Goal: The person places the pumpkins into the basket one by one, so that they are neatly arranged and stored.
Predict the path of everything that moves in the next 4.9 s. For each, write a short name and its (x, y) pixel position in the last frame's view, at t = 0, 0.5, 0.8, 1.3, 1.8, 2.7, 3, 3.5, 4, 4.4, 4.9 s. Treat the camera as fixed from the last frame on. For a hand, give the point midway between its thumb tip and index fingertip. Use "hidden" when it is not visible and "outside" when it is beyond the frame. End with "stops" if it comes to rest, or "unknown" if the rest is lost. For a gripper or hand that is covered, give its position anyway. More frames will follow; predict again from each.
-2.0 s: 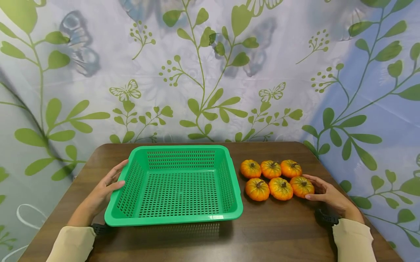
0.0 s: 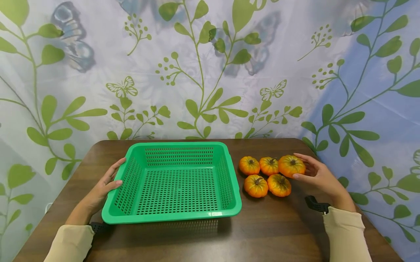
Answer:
small orange pumpkin: (291, 167) (279, 164) (272, 163) (262, 162) (253, 163) (241, 164) (236, 162) (228, 158) (217, 159) (207, 158) (198, 155)
right hand: (297, 165) (286, 163) (278, 161) (268, 160) (259, 161) (246, 162) (241, 160) (233, 157) (221, 157) (211, 156) (201, 154)

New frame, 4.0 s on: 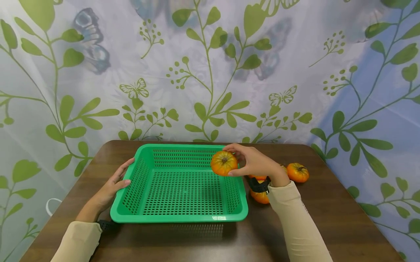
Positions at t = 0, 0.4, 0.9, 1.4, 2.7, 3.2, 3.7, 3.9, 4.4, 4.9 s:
small orange pumpkin: (224, 163) (214, 162) (206, 159) (195, 158) (177, 170) (172, 176) (166, 177) (163, 177) (158, 176) (158, 175)
right hand: (229, 161) (219, 160) (209, 157) (198, 155) (179, 167) (175, 174) (169, 175) (166, 174) (161, 173) (165, 170)

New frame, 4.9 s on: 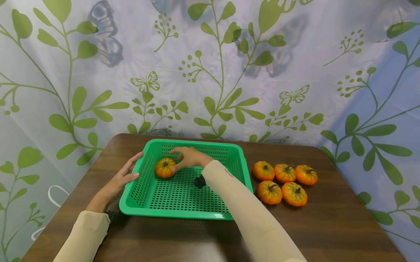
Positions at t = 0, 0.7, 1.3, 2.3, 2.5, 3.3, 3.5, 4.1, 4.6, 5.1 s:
right hand: (172, 162) (176, 161) (181, 152) (208, 148) (216, 149) (242, 155) (248, 158) (259, 170) (268, 177) (277, 178)

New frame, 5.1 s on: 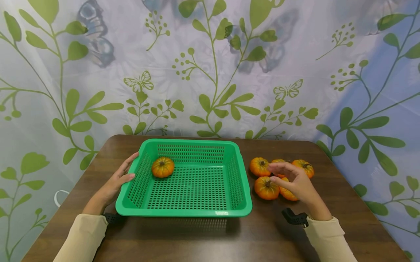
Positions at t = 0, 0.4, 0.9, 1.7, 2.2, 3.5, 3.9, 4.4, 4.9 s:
small yellow-orange pumpkin: (290, 191) (290, 191) (290, 191) (290, 191) (291, 189) (292, 183) (292, 178) (287, 173) (277, 171)
right hand: (274, 174) (286, 171) (293, 176) (297, 183) (296, 185) (296, 182) (296, 176) (291, 170) (281, 169)

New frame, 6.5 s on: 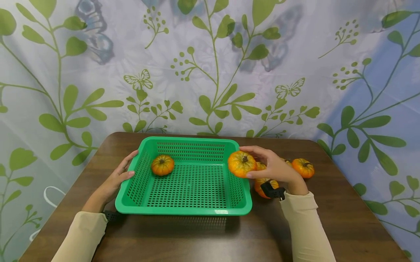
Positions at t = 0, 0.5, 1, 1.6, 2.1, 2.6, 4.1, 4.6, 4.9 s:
small yellow-orange pumpkin: (241, 164) (232, 160) (219, 157) (205, 161) (196, 160) (191, 162) (185, 169) stops
right hand: (246, 161) (236, 157) (222, 155) (207, 159) (198, 158) (193, 159) (185, 167) (188, 164) (191, 162)

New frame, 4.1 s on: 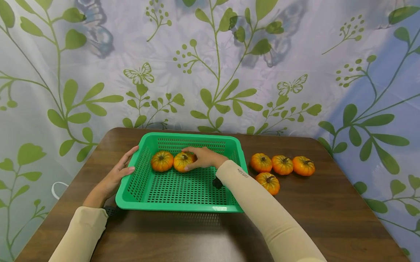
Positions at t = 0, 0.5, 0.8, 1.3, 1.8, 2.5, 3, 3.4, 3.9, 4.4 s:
right hand: (185, 160) (187, 158) (191, 156) (194, 147) (196, 139) (205, 143) (217, 146) (228, 148) (242, 154) (253, 159)

